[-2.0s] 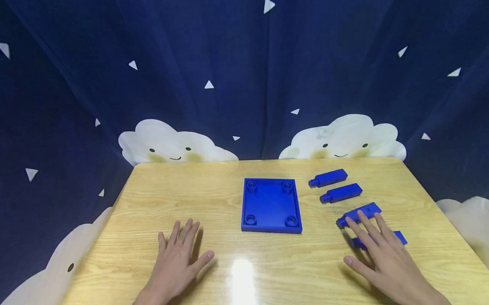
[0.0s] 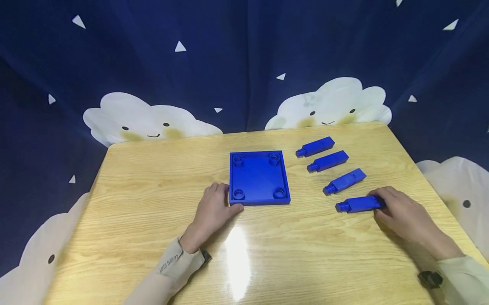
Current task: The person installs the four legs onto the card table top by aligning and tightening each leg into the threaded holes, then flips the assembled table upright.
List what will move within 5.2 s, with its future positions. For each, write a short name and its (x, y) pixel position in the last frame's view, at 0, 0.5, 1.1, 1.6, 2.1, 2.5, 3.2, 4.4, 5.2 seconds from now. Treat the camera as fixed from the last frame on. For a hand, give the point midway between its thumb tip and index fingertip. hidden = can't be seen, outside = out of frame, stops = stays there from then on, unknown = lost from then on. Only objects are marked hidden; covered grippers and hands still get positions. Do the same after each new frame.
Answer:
blue table leg: (362, 204) (366, 201) (332, 166) (258, 145) (238, 144) (236, 148) stops
right hand: (373, 202) (376, 201) (339, 163) (263, 141) (240, 139) (238, 143) stops

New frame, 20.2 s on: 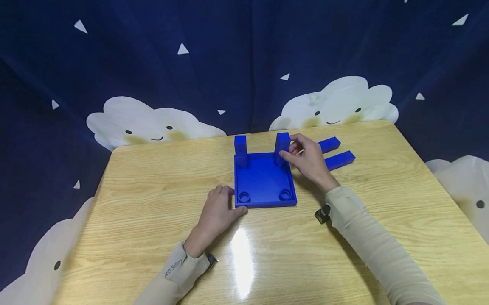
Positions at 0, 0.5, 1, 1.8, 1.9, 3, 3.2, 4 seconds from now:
blue table leg: (338, 161) (338, 161) (338, 161) (338, 161) (338, 161) (332, 165) (337, 168) (248, 164)
right hand: (286, 146) (286, 146) (287, 147) (306, 147) (318, 147) (343, 150) (345, 149) (303, 147)

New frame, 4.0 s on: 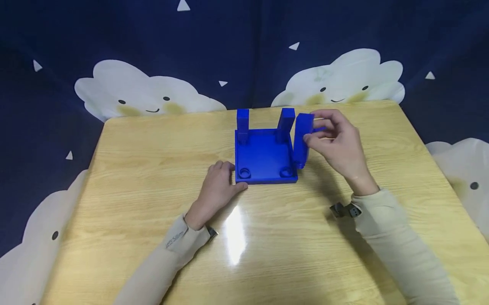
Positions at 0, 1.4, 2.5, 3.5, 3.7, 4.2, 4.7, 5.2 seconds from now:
blue table leg: (302, 140) (245, 158) (243, 164) (245, 164) stops
right hand: (310, 127) (252, 155) (243, 159) stops

